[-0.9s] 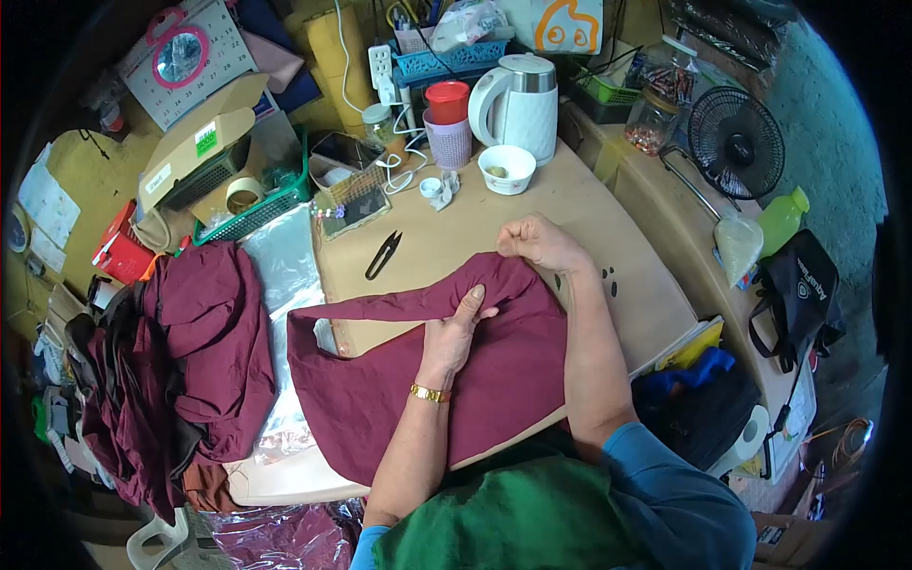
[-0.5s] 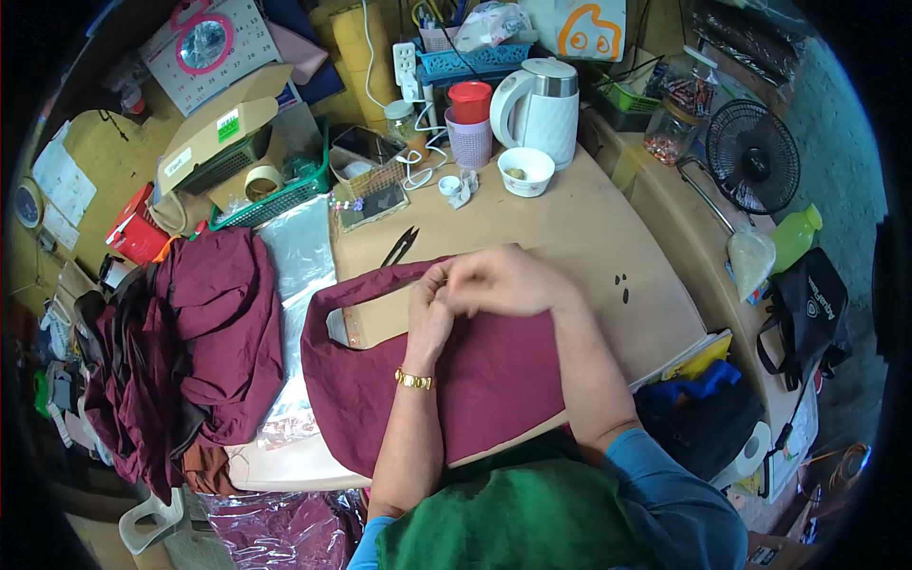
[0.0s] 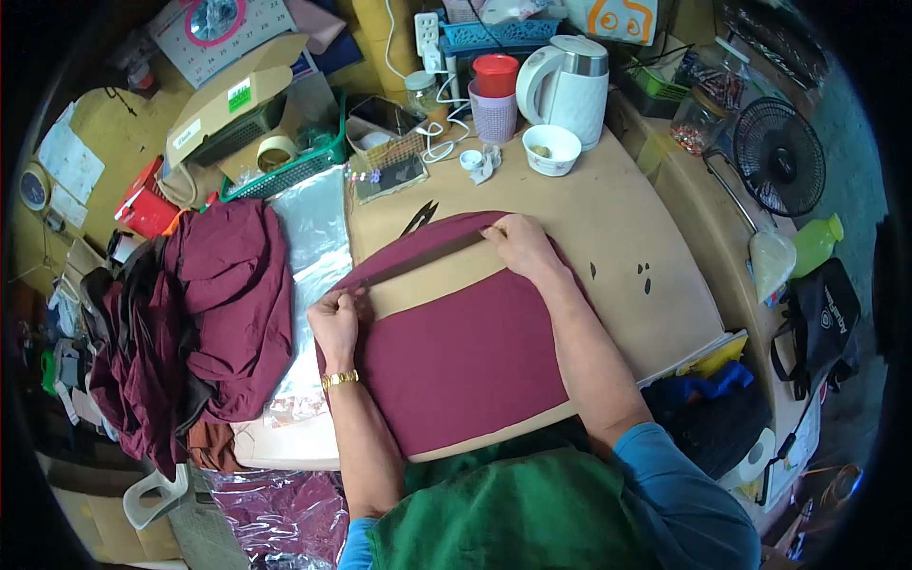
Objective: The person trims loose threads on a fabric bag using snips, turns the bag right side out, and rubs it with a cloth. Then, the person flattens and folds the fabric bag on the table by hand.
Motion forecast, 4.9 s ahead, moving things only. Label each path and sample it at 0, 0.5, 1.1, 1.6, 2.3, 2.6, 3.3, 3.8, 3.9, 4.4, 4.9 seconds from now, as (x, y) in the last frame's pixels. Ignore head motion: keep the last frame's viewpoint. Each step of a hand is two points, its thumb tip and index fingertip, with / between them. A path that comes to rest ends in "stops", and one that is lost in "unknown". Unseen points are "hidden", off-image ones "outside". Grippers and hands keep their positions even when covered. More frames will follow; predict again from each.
maroon fabric shoulder bag: (456, 356) (457, 347) (459, 356) (467, 356) (473, 379) (469, 368) (464, 357) (474, 354) (474, 357) (472, 358) (474, 365)
left hand: (344, 297)/(357, 293) (493, 368)/(469, 322) (437, 368)/(403, 327) (441, 352)/(416, 311) (434, 363)/(408, 338) (429, 359)/(381, 321) (412, 348)/(373, 311) (317, 317)/(347, 306) (325, 327)/(345, 312) (380, 321)/(385, 315) (431, 378)/(440, 340)
right hand: (485, 233)/(496, 242) (432, 328)/(408, 286) (508, 351)/(492, 304) (490, 355)/(483, 307) (499, 320)/(514, 306) (500, 322)/(501, 272) (497, 325)/(499, 273) (575, 211)/(534, 220) (577, 225)/(543, 220) (518, 254)/(508, 250) (503, 327)/(482, 322)

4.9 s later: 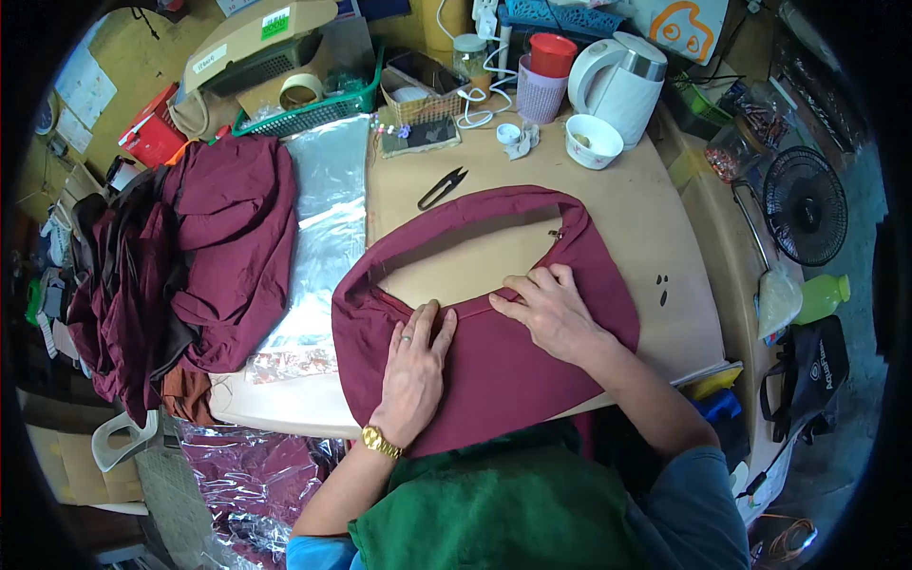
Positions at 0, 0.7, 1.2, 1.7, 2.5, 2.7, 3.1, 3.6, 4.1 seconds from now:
maroon fabric shoulder bag: (487, 349) (485, 346) (483, 323) (478, 323) (525, 325) (511, 330) (478, 325) (487, 317) (487, 317)
left hand: (435, 354)/(451, 315) (423, 339)/(386, 295) (355, 345)/(311, 323) (357, 349)/(340, 331) (447, 293)/(411, 249) (597, 400)/(613, 342) (516, 407)/(535, 377) (264, 344)/(258, 344) (305, 325)/(295, 296)
right hand: (520, 313)/(500, 304) (532, 295)/(549, 253) unknown

